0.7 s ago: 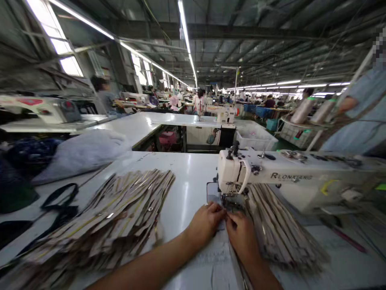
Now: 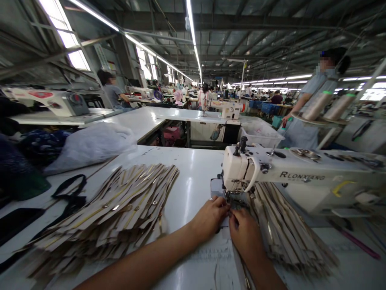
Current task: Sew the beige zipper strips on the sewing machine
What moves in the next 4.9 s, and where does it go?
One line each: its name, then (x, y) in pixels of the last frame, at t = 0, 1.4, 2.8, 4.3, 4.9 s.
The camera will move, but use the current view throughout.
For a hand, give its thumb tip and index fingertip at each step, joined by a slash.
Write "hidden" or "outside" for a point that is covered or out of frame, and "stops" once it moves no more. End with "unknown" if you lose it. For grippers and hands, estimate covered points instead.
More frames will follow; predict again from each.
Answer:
beige zipper strip: (240, 258) (235, 256) (234, 249) (230, 228) (221, 231)
left hand: (229, 214)/(231, 212) (228, 210)/(230, 211) (229, 211)/(232, 209) (228, 211)/(229, 212) (216, 225)/(222, 216)
right hand: (234, 215)/(229, 212) (233, 213)/(229, 207) (239, 230)/(230, 226) (232, 210)/(227, 205) (225, 215)/(218, 209)

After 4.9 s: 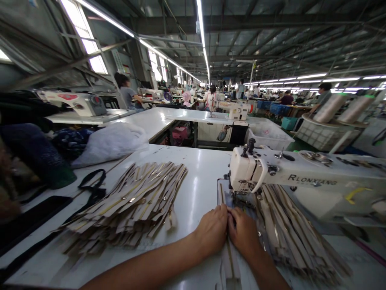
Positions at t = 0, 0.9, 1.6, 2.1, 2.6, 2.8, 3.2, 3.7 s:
beige zipper strip: (227, 230) (185, 201) hidden hidden hidden hidden hidden hidden
beige zipper strip: hidden hidden hidden (287, 225) (241, 237) (224, 213) (220, 199) (227, 205)
left hand: (223, 223)/(229, 215) (186, 191)/(191, 192) (204, 200)/(201, 204) (231, 232)/(235, 231) (232, 231)/(244, 244) (225, 205)/(226, 214) (220, 198)/(215, 207) (229, 197)/(225, 197)
right hand: (232, 214)/(225, 208) (234, 219)/(226, 214) (243, 215)/(238, 210) (290, 222)/(286, 222) unknown

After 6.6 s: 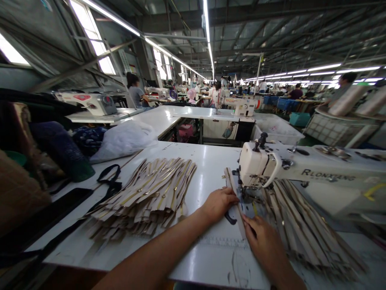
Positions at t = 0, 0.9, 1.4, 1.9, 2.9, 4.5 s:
beige zipper strip: (236, 201) (241, 193) stops
left hand: (237, 203)/(241, 203) (241, 190)/(241, 192) (241, 191)/(241, 191) (241, 192)/(242, 191) (244, 210)/(249, 207) (245, 211)/(245, 210)
right hand: (248, 224)/(241, 216) (249, 209)/(243, 204) (249, 209)/(244, 203) (249, 210)/(244, 206) (251, 216)/(248, 215) (251, 212)/(249, 219)

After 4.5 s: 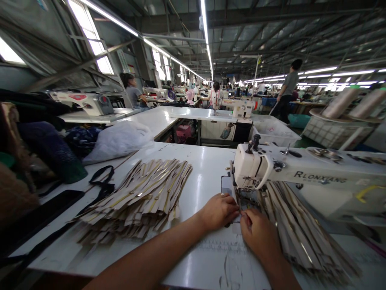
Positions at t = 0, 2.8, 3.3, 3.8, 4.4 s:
beige zipper strip: (236, 197) (268, 220) (243, 225) (241, 226) (246, 244)
left hand: (239, 214)/(239, 213) (263, 203)/(255, 198) (234, 208)/(241, 205) (236, 210)/(239, 206) (238, 212)/(244, 206)

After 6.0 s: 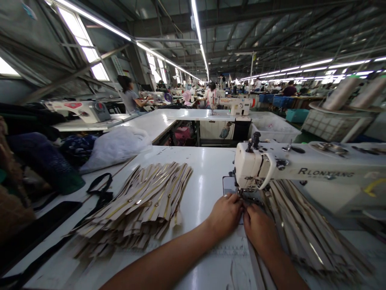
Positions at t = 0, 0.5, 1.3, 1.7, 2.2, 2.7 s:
beige zipper strip: (253, 254) (251, 252) (251, 250) (249, 241) (245, 229) (240, 221)
right hand: (248, 210)/(242, 208) (248, 211)/(242, 206) (255, 228)/(245, 222) (251, 217)/(242, 215) (245, 208)/(240, 205) (244, 210)/(239, 204)

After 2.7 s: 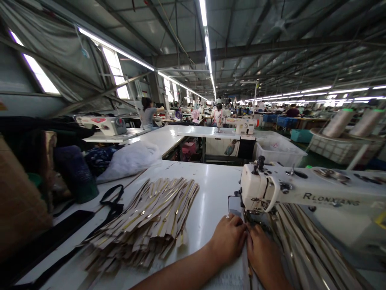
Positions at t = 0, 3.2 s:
left hand: (246, 234)/(247, 233) (188, 285)/(190, 289)
right hand: (251, 233)/(245, 226) (240, 240)/(240, 233)

